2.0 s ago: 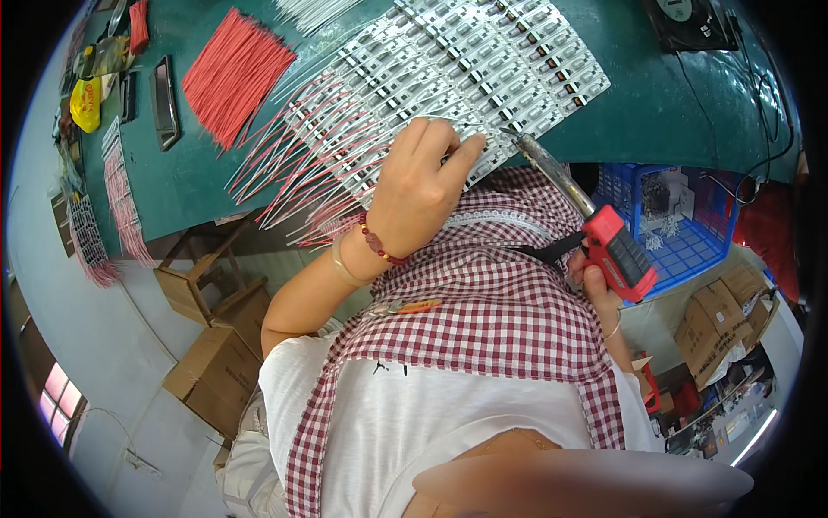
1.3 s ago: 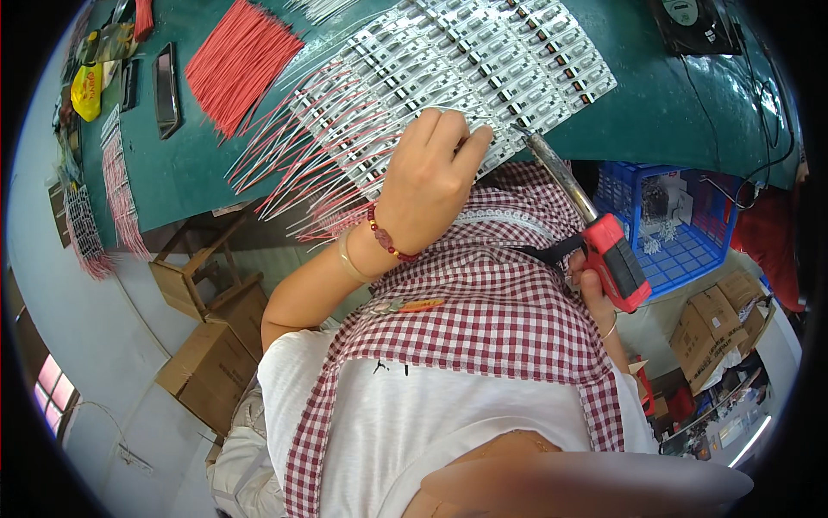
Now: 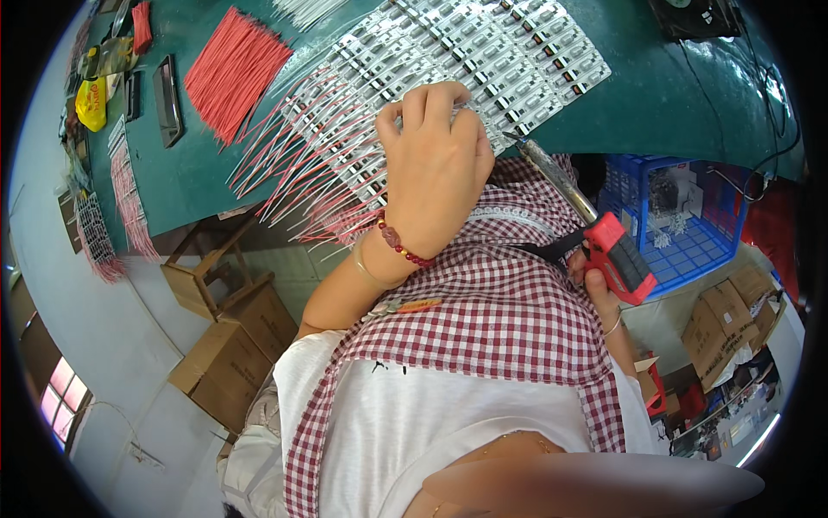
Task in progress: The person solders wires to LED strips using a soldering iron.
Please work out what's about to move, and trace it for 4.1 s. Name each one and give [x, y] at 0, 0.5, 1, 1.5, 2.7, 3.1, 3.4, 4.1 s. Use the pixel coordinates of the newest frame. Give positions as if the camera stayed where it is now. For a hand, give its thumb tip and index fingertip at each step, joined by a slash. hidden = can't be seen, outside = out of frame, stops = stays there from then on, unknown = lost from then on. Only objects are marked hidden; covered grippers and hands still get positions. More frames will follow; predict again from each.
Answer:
red and black soldering gun: [607, 240] [598, 245] [597, 247] [609, 246] [652, 202] [664, 192] [661, 173] [677, 145]
left hand: [476, 137]/[472, 133] [477, 135]/[476, 126] [479, 131]/[475, 126] [476, 130]/[475, 124] [442, 124]/[438, 110] [454, 155]/[459, 111] [456, 145]/[471, 105] [304, 223]/[308, 219]
right hand: [588, 274]/[584, 238] [573, 269]/[572, 262] [574, 267]/[574, 263] [576, 275]/[577, 265] [633, 246]/[615, 188] [646, 238]/[624, 174] [644, 216]/[618, 158] [669, 190]/[635, 139]

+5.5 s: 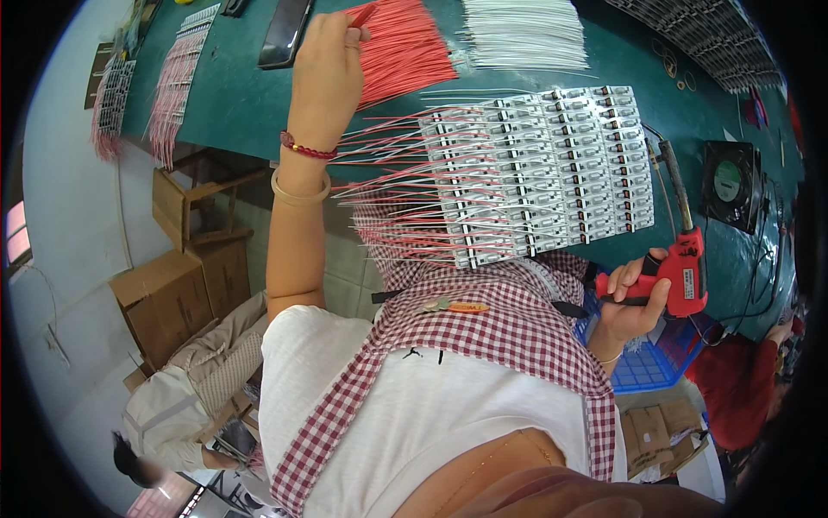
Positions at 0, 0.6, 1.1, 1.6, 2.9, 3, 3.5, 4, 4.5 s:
red and black soldering gun: [681, 259] [680, 260] [677, 252] [677, 249] [673, 249] [673, 251] [671, 242] stops
small bunch of red wires: [361, 18] [373, 18] [379, 41] [422, 53] [486, 117] [482, 117] [454, 131] [455, 133] [442, 121]
left hand: [360, 29]/[366, 26] [390, 31]/[378, 26] [404, 40]/[410, 30] [433, 54]/[450, 45] [473, 119]/[486, 111] [466, 121]/[478, 112] [438, 135]/[449, 125] [443, 137]/[447, 128] [433, 128]/[436, 120]
right hand: [672, 282]/[656, 247] [669, 284]/[653, 248] [667, 279]/[649, 244] [667, 276]/[648, 241] [664, 274]/[644, 242] [664, 275]/[645, 243] [663, 269]/[643, 237] stops

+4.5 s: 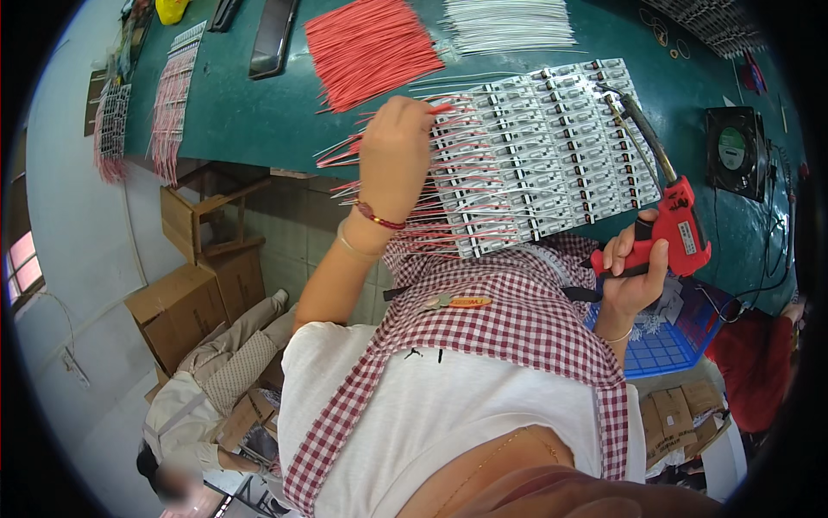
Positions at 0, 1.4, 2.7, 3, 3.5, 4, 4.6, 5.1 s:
red and black soldering gun: [675, 212] [673, 211] [626, 185] [620, 194] [636, 201] [627, 208] [630, 213] [618, 212]
small bunch of red wires: [435, 111] [361, 47] [532, 100] [534, 98] [535, 98] [540, 112] stops
left hand: [426, 119]/[428, 111] [368, 53]/[357, 49] [507, 102]/[530, 88] [510, 104]/[531, 88] [511, 103]/[528, 89] [517, 115]/[539, 99] [516, 113]/[535, 97] [520, 117]/[538, 104]
right hand: [668, 242]/[645, 210] [667, 243]/[644, 211] [610, 219]/[608, 208] [592, 232]/[603, 219] [611, 233]/[613, 217] [608, 239]/[606, 223] [600, 250]/[606, 231] [589, 251]/[597, 237]

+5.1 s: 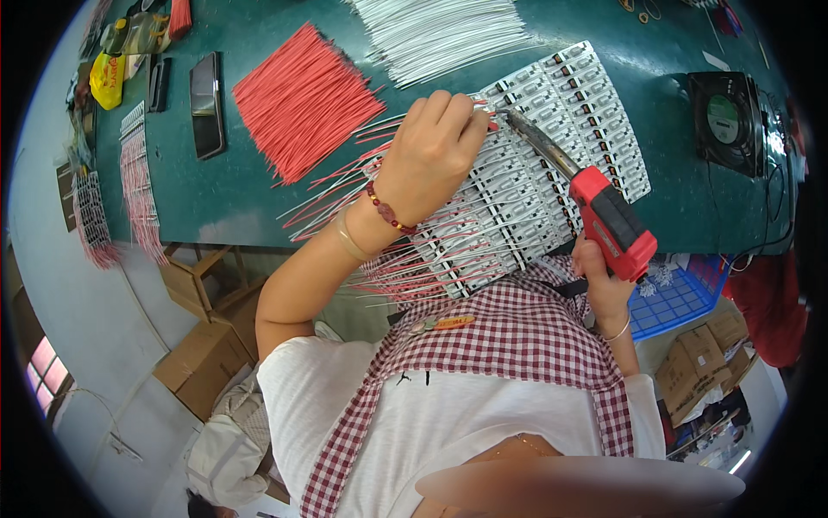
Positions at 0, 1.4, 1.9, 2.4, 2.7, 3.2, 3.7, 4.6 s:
red and black soldering gun: [598, 201] [609, 218] [611, 225] [605, 227] [609, 225] [605, 226] [609, 225] [598, 237]
small bunch of red wires: [490, 126] [495, 134] [501, 141] [503, 142] [501, 140] [503, 141] [501, 143] [506, 151]
left hand: [469, 133]/[486, 114] [472, 143]/[487, 125] [477, 152]/[497, 129] [481, 153]/[497, 132] [484, 154]/[497, 132] [477, 158]/[495, 135] [477, 157]/[495, 139] [481, 166]/[499, 146]
right hand: [573, 248]/[580, 231] [582, 260]/[581, 243] [590, 264]/[592, 231] [583, 265]/[583, 251] [587, 265]/[592, 235] [584, 268]/[585, 246] [587, 266]/[591, 236] [574, 275]/[576, 257]

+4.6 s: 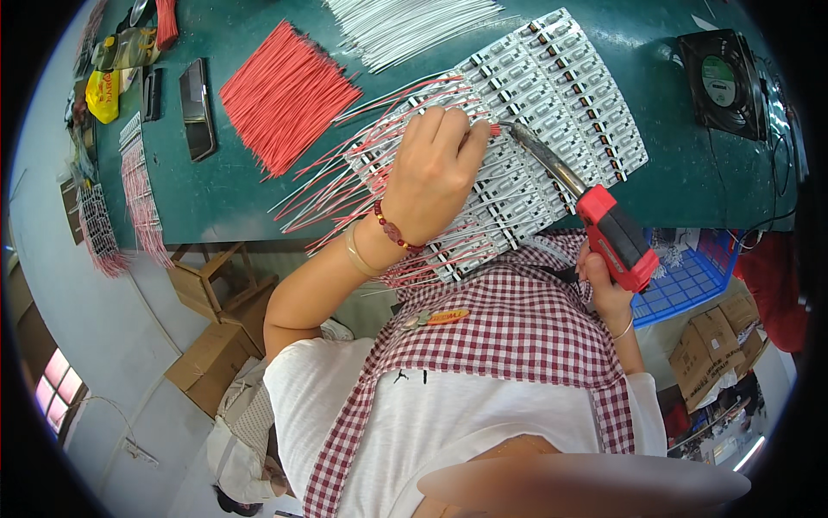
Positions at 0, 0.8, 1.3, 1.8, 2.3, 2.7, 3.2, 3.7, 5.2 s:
red and black soldering gun: [602, 218] [610, 218] [598, 214] [595, 215] [666, 242] [759, 179] [718, 246] [614, 219] [612, 233]
small bunch of red wires: [493, 129] [492, 127] [493, 126] [492, 126] [496, 123] [473, 130] [501, 139] [500, 137] [507, 146]
left hand: [468, 147]/[485, 124] [469, 142]/[484, 125] [472, 140]/[484, 123] [471, 140]/[482, 124] [478, 139]/[480, 127] [450, 132]/[459, 125] [477, 156]/[488, 139] [482, 154]/[489, 138] [488, 163]/[495, 147]
right hand: [578, 259]/[579, 239] [581, 258]/[585, 239] [572, 254]/[576, 241] [571, 254]/[577, 241] [646, 274]/[639, 231] [758, 198]/[750, 182] [706, 277]/[701, 227] [590, 256]/[589, 235] [589, 266]/[591, 245]

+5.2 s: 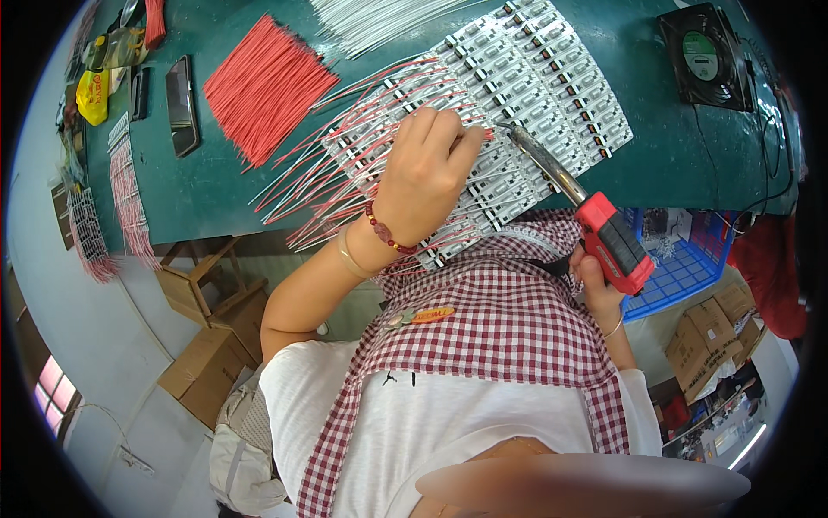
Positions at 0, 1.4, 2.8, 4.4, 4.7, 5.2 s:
red and black soldering gun: [602, 223] [603, 232] [595, 242] [605, 259] stops
small bunch of red wires: [486, 135] [497, 144] [500, 149] [508, 163] stops
left hand: [468, 152]/[474, 136] [473, 162]/[490, 140] [477, 168]/[495, 148] [486, 182]/[505, 162] stops
right hand: [579, 258]/[580, 236] [580, 268]/[582, 243] [571, 273]/[573, 262] [576, 287]/[576, 279] stops

